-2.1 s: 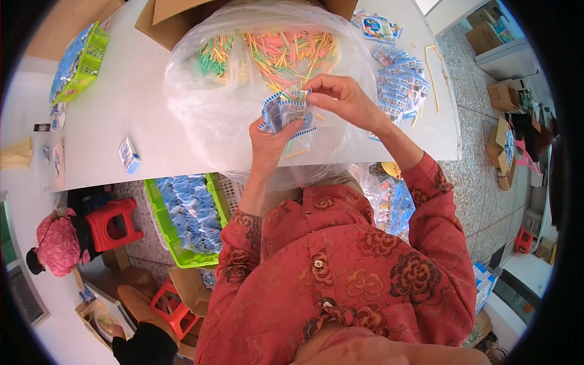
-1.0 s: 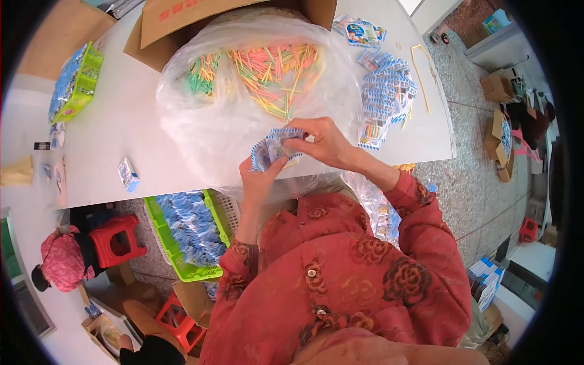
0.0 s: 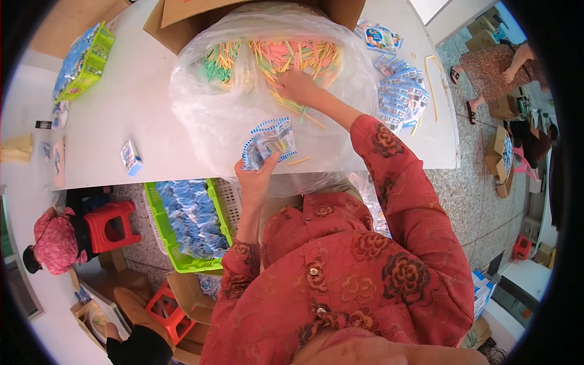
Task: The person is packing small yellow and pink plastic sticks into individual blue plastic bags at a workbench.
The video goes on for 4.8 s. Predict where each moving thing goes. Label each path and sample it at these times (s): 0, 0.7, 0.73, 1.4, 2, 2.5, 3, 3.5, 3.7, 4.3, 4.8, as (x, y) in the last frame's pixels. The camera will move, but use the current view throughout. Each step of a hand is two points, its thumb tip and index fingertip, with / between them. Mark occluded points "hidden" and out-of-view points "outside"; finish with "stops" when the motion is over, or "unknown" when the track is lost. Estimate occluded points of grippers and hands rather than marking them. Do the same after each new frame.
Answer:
stack of blue plastic bags: (256, 149) (255, 151) (255, 151) (273, 147) (274, 146) (275, 143) (279, 142) (282, 143) (278, 139) (281, 137) (301, 146)
small blue-edged plastic bag: (278, 140) (276, 142) (277, 141) (293, 138) (295, 137) (298, 135) (302, 135) (308, 133) (304, 132) (317, 133) (380, 137)
few yellow and pink sticks: hidden (286, 94) (287, 93) (308, 95) (303, 106) (301, 123) hidden hidden hidden hidden hidden
left hand: (276, 155)/(266, 141) (274, 155)/(266, 145) (274, 155)/(267, 145) (289, 151)/(286, 141) (292, 150)/(288, 139) (293, 146)/(290, 135) (299, 146)/(295, 135) (302, 148)/(299, 137) (300, 146)/(296, 132) (298, 142)/(291, 125) (311, 147)/(309, 135)
right hand: (277, 87)/(283, 84) (294, 102)/(292, 98) (294, 101)/(293, 97) (305, 105)/(309, 105) (307, 115)/(308, 112) (304, 111)/(294, 109) (301, 106)/(278, 91) (309, 107)/(282, 88) (305, 108)/(283, 90) (328, 134)/(321, 129) (384, 134)/(383, 127)

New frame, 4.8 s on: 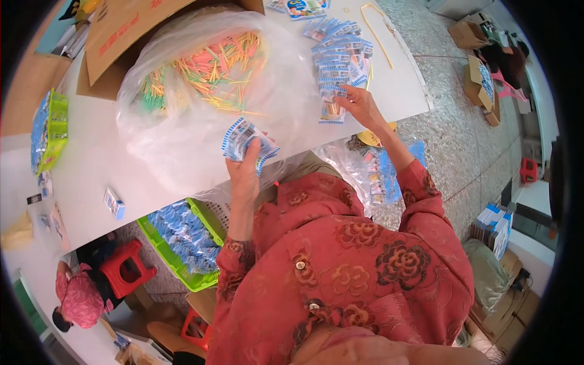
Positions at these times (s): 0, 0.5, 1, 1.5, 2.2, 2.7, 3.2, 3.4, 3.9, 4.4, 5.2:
stack of blue plastic bags: (246, 143) (245, 144) (252, 150) (237, 157) (237, 157) (229, 162) (227, 161) (228, 161) (221, 160) (223, 148) (225, 142)
small blue-edged plastic bag: hidden (253, 143) (264, 147) (250, 149) (243, 151) (234, 157) (233, 156) (234, 155) (226, 154) (229, 142) (232, 136)
bunch of yellow and pink sticks: hidden hidden hidden hidden hidden (253, 45) (250, 49) (250, 49) (244, 63) (232, 77) (227, 100)
left hand: (256, 141)/(251, 129) (259, 142)/(253, 132) (266, 152)/(264, 144) (258, 155)/(250, 145) (253, 159)/(247, 155) (240, 162)/(235, 156) (241, 162)/(236, 155) (242, 162)/(237, 155) (235, 161)/(228, 153) (236, 150)/(230, 143) (240, 141)/(234, 132)
right hand: (336, 99)/(334, 93) (326, 81)/(328, 64) (265, 138)/(268, 131) (262, 143)/(251, 130) (246, 125)/(242, 121) (262, 45)/(254, 44) (265, 48)/(253, 47) (263, 48)/(252, 46) (238, 71)/(237, 66) (231, 87)/(233, 89) (223, 109)/(229, 113)

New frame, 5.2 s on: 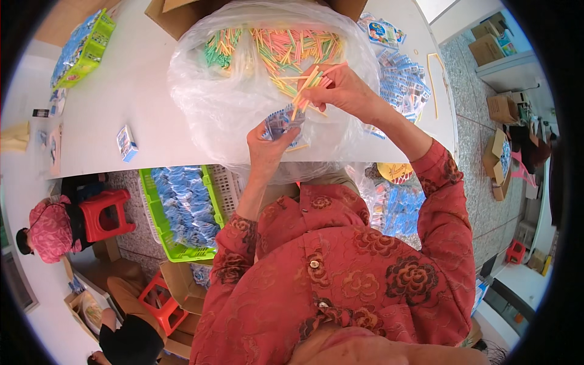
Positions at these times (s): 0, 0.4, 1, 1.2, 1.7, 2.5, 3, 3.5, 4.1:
stack of blue plastic bags: (279, 126) (277, 122) (279, 120) (279, 120) (280, 115) (264, 103) (272, 112) (323, 136) (322, 145)
small blue-edged plastic bag: (288, 122) (289, 118) (290, 118) (291, 117) (293, 111) (295, 95) (352, 103) (381, 127) (379, 130)
bunch of yellow and pink sticks: (308, 88) (306, 86) (305, 92) (306, 89) (297, 93) (298, 104) (345, 120) (377, 133) (378, 134)
left hand: (295, 130)/(291, 120) (294, 127)/(290, 118) (297, 123)/(291, 114) (297, 122)/(293, 112) (297, 118)/(293, 108) (286, 105)/(284, 94) (279, 107)/(281, 99) (332, 138)/(334, 132) (332, 146)/(331, 141)
right hand: (303, 94)/(304, 100) (305, 93)/(302, 85) (302, 104)/(299, 96) (303, 100)/(301, 96) (299, 86)/(297, 81) (308, 73)/(306, 74) (360, 94)/(357, 97) (391, 117)/(386, 122) (389, 120)/(390, 112)

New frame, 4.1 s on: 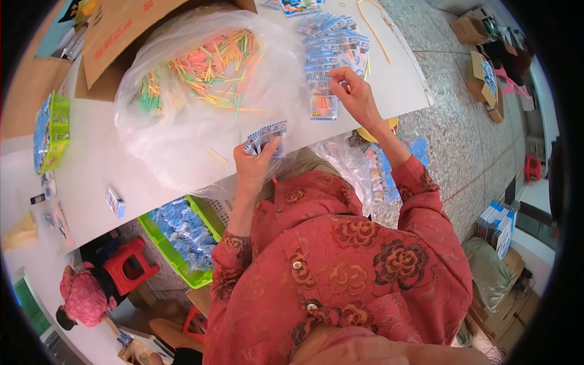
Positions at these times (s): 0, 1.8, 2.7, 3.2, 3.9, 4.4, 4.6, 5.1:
stack of blue plastic bags: (266, 141) (227, 157) (236, 160) (245, 159) (225, 161) (224, 163) (223, 163) (228, 161)
left hand: (275, 139)/(275, 134) (248, 154)/(242, 146) (253, 158)/(247, 151) (259, 160)/(255, 152) (235, 162)/(231, 156) (233, 166)/(225, 157) (233, 166)/(226, 158) (237, 164)/(231, 155)
right hand: (330, 87)/(328, 79) (247, 139)/(235, 130) (258, 154)/(247, 148) (259, 152)/(252, 148) (238, 82)/(238, 78) (240, 42)/(232, 39) (244, 41)/(234, 42) (246, 48)/(233, 50)

